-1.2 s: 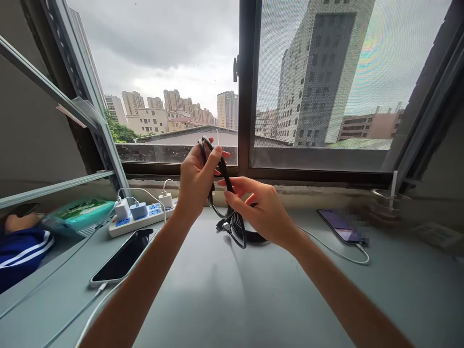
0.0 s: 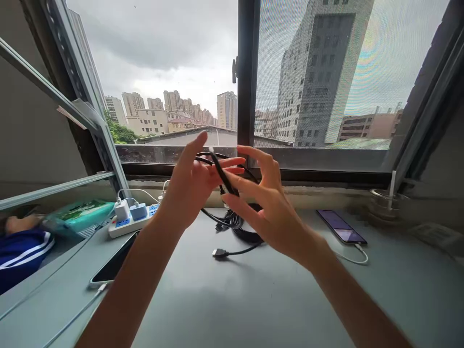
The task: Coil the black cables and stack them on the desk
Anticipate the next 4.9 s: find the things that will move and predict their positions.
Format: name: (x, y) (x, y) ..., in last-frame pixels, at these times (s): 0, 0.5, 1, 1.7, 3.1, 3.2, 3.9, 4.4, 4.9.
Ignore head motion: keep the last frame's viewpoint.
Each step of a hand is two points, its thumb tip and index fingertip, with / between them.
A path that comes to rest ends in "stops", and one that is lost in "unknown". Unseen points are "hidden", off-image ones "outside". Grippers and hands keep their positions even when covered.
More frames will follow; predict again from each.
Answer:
black HDMI cable: (231, 193) (199, 190) (265, 185) (285, 191) (290, 204) (290, 197) (294, 199) (304, 193) (292, 206)
left hand: (209, 136)/(227, 155) (227, 148)/(238, 151) (183, 127)/(219, 151) (212, 143)/(239, 181) (266, 186)/(262, 162) (266, 178)/(265, 183) (266, 188)/(265, 213) (286, 217)/(294, 255) (289, 236)/(285, 299)
right hand: (225, 199)/(212, 179) (237, 180)/(239, 156) (361, 119)/(339, 116) (349, 123)/(331, 114) (295, 164)/(287, 156) (311, 150)/(305, 141) (297, 166)/(286, 135) (323, 165)/(311, 113) (306, 169)/(289, 127)

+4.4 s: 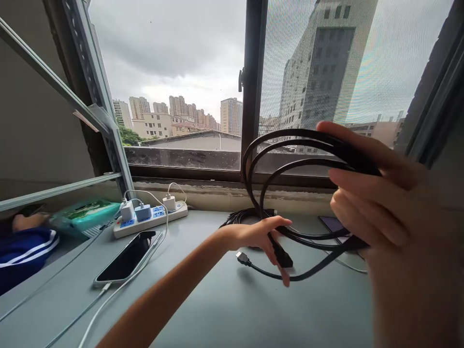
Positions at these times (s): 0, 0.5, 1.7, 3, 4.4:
black HDMI cable: (308, 198) (298, 210) (263, 195) (261, 207) (260, 187)
left hand: (290, 221)/(298, 259) (293, 240)/(289, 302) (253, 185)/(257, 180) (257, 179)/(236, 194) (231, 152)/(213, 186)
right hand: (328, 172)/(316, 124) (311, 175)/(296, 137) (273, 176)/(274, 163) (263, 188)/(266, 167) (272, 170)/(270, 193)

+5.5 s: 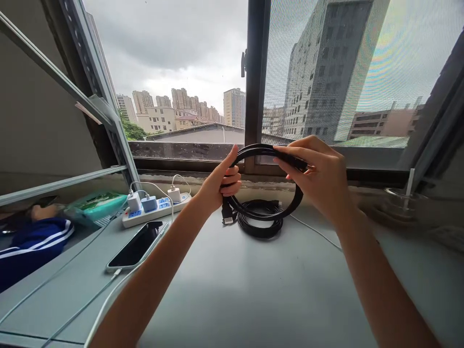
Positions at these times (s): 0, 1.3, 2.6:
black HDMI cable: (262, 182) (267, 194) (260, 213)
left hand: (238, 147)/(223, 177) (254, 190)/(252, 184) (234, 203)/(233, 206)
right hand: (277, 162)/(273, 150) (279, 174)/(277, 167) (281, 199)/(281, 198)

